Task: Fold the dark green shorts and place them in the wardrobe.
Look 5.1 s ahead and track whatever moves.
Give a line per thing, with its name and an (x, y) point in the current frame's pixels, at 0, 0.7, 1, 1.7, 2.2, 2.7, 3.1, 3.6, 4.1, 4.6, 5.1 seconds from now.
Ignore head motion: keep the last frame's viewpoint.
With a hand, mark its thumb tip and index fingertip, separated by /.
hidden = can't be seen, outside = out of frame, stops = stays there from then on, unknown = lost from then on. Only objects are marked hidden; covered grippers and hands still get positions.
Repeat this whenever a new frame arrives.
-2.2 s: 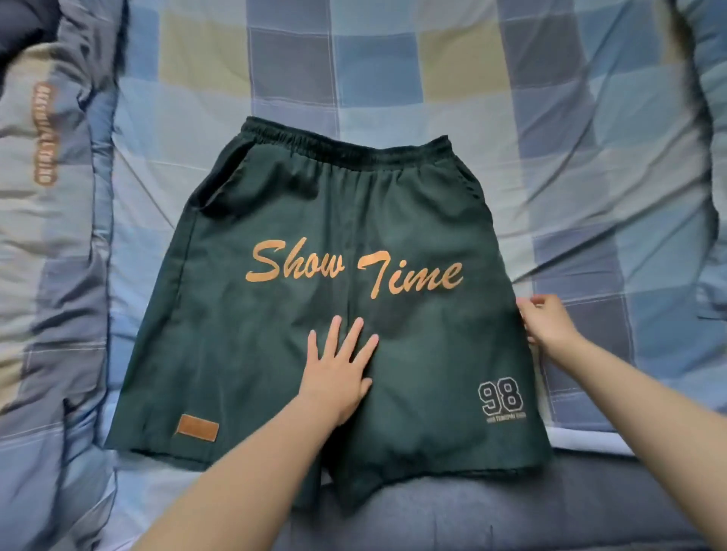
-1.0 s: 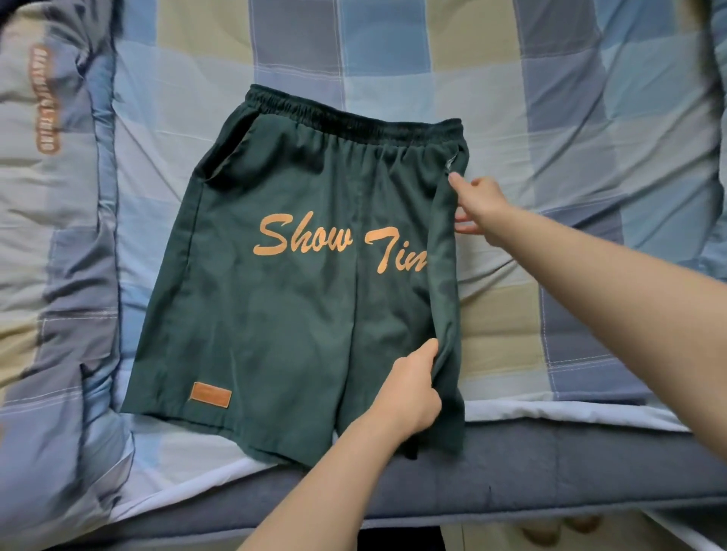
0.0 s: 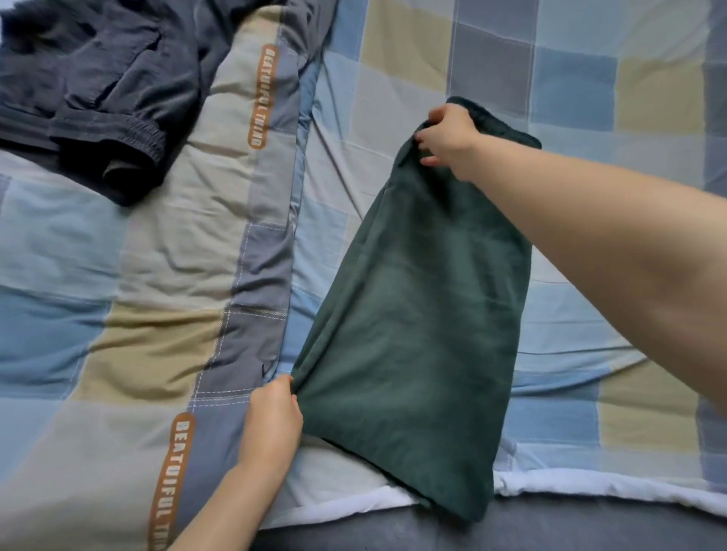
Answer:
dark green shorts: (429, 307) (429, 299) (432, 296) (440, 300) (442, 305) (458, 312) (460, 313) (453, 308) (448, 305) (448, 301) (462, 299)
left hand: (280, 399)/(290, 396) (288, 364)/(288, 368) (287, 369)/(291, 377) (289, 386)/(294, 393) (297, 403)/(307, 406) (329, 448)/(333, 458) (542, 520)/(555, 473) (524, 464)/(503, 452) (437, 454)/(417, 465) (360, 376)/(385, 368) (378, 371)/(366, 389)
right hand: (422, 136)/(425, 123) (480, 366)/(469, 381) (508, 383)/(499, 395) (546, 402)/(544, 416) (482, 466)/(469, 442) (539, 508)/(543, 511) (572, 385)/(573, 370) (511, 371)/(526, 357) (520, 427)/(479, 418) (505, 425)/(465, 407) (527, 383)/(509, 385)

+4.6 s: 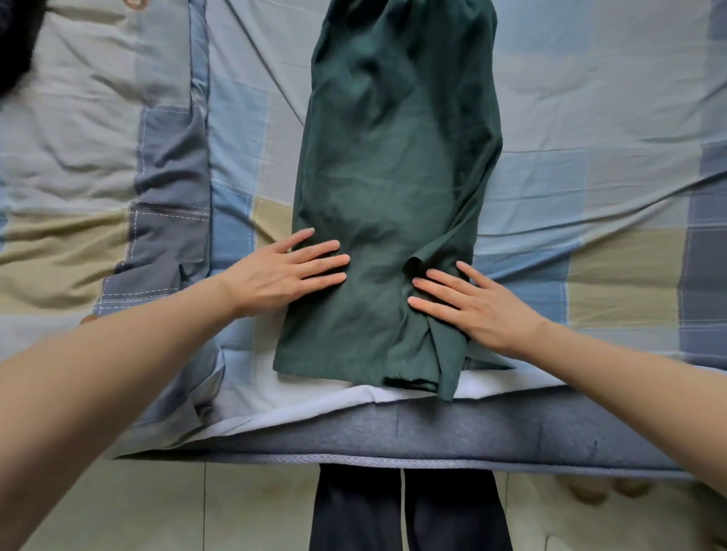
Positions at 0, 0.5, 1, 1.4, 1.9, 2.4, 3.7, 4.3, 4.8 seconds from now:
dark green shorts: (392, 182) (404, 174) (407, 263) (405, 266) (399, 261) (404, 246) (394, 211) (438, 267) hidden
left hand: (299, 275)/(332, 268) (315, 266)/(303, 284) (322, 360)/(314, 391) (291, 349)/(352, 348) (304, 312)/(349, 302) (293, 296)/(293, 302) (333, 207)/(304, 170) (330, 264)/(307, 234) unknown
right hand: (460, 311)/(421, 300) (483, 263)/(467, 271) (498, 333)/(505, 356) (529, 340)/(465, 349) (503, 305)/(452, 306) (519, 262)/(495, 272) (451, 201)/(491, 158) (529, 242)/(573, 184) unknown

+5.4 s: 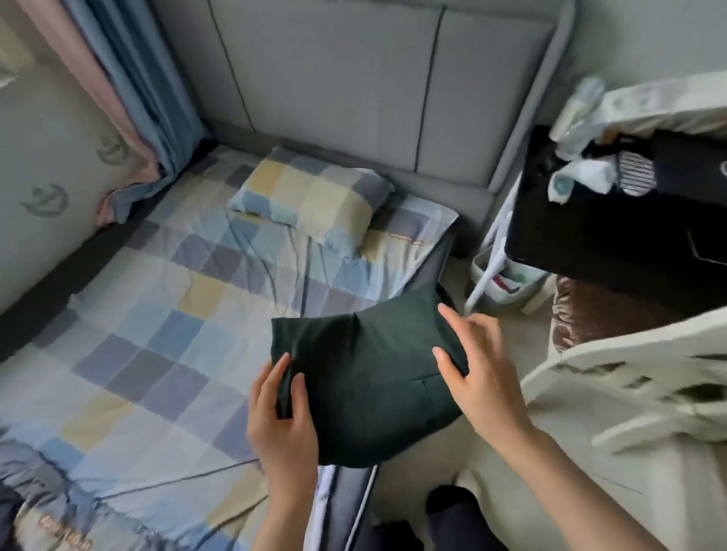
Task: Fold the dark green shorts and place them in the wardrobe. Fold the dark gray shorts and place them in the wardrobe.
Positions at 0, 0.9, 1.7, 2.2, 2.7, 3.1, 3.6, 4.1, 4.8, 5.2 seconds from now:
dark green shorts: (366, 381) outside outside outside outside outside outside outside hidden hidden
left hand: (299, 379)/(290, 357) outside outside outside outside outside outside outside outside outside
right hand: (437, 351)/(444, 307) outside outside outside outside outside outside outside outside outside

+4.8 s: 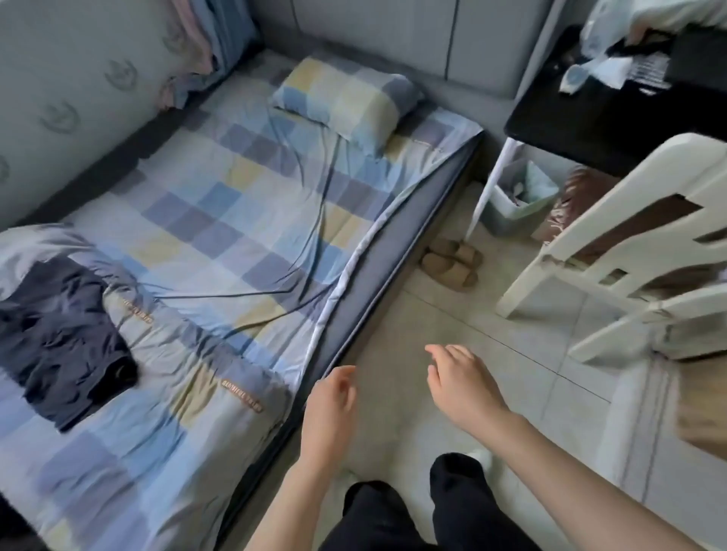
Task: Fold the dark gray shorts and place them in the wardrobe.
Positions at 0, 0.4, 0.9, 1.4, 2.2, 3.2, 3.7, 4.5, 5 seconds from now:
dark gray cargo shorts: (62, 339) (62, 339) (62, 339) (62, 339) (52, 346) (80, 379) (81, 340) (255, 176) (270, 182)
left hand: (349, 384)/(358, 371) (150, 441)/(154, 427) (99, 433)/(92, 421) (68, 412)/(61, 409) (65, 424)/(64, 414) (96, 466)/(89, 471) outside outside/(10, 23) (65, 182)/(160, 143)
right hand: (432, 360)/(427, 341) (233, 382)/(235, 364) (120, 335)/(120, 326) (68, 333)/(77, 325) (116, 353)/(113, 354) (77, 296)/(75, 298) outside (334, 182)/(321, 164) (346, 65)/(332, 60)

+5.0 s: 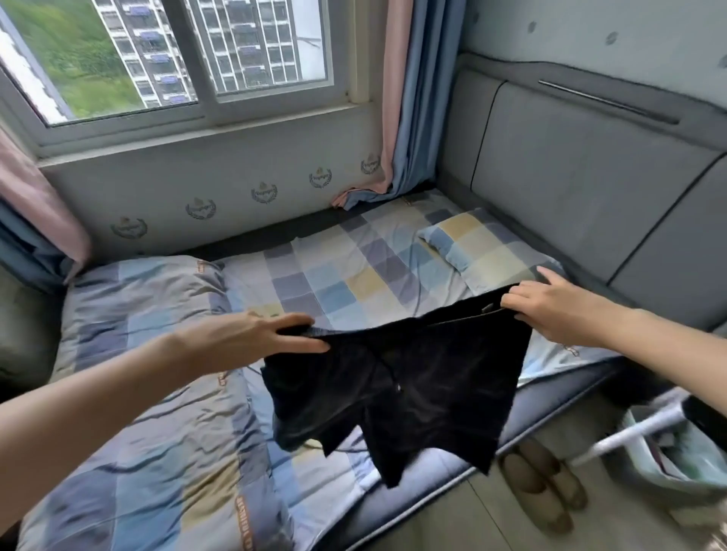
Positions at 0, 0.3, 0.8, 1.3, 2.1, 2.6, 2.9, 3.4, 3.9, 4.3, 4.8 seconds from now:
dark gray cargo shorts: (398, 381) (370, 340) (372, 316) (401, 292) (396, 302) (398, 334) (376, 380) (371, 380) (360, 374) (364, 366) (356, 354)
left hand: (236, 337)/(324, 335) (234, 328)/(291, 316) (268, 336)/(259, 326) (291, 290)/(295, 285) (295, 345)/(294, 344) (296, 308)/(278, 324) (299, 360)/(292, 356) (293, 342)/(288, 338) (367, 368)/(359, 355) (381, 395)/(372, 378) (401, 360)/(398, 365)
right hand: (529, 316)/(518, 310) (469, 277)/(477, 269) (477, 263)/(457, 268) (463, 243)/(468, 242) (459, 267)/(448, 267) (425, 260)/(423, 265) (396, 315)/(394, 313) (387, 305)/(395, 307) (411, 337)/(416, 344) (442, 365)/(446, 367) (410, 376)/(400, 374)

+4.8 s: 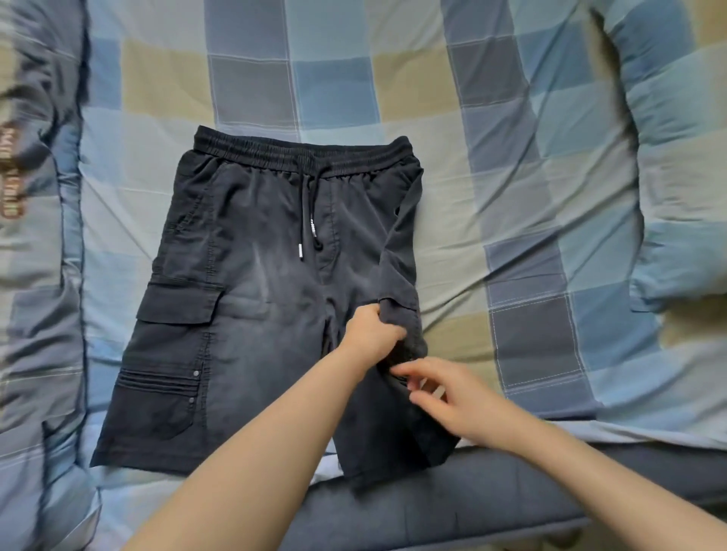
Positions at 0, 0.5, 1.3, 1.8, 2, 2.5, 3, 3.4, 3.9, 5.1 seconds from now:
dark gray cargo shorts: (290, 301) (269, 306) (208, 331) (232, 322) (227, 318) (232, 306) (238, 310) (235, 312) (226, 309) (233, 327)
left hand: (410, 328)/(402, 328) (353, 375)/(364, 364) (97, 418)/(95, 419) (126, 408)/(113, 415) (125, 408)/(119, 413) (127, 417)/(125, 413) (131, 442)/(132, 436) (236, 462)/(256, 415) (320, 412)/(295, 390) (148, 445)/(199, 431)
right hand: (412, 394)/(391, 374) (399, 206)/(404, 207) (171, 150)/(173, 152) (337, 313)/(327, 320) (329, 334)/(309, 363) (330, 337)/(340, 322) (301, 434)/(313, 432) (354, 349)/(373, 340) (294, 337)/(301, 337) (319, 435)/(284, 427)

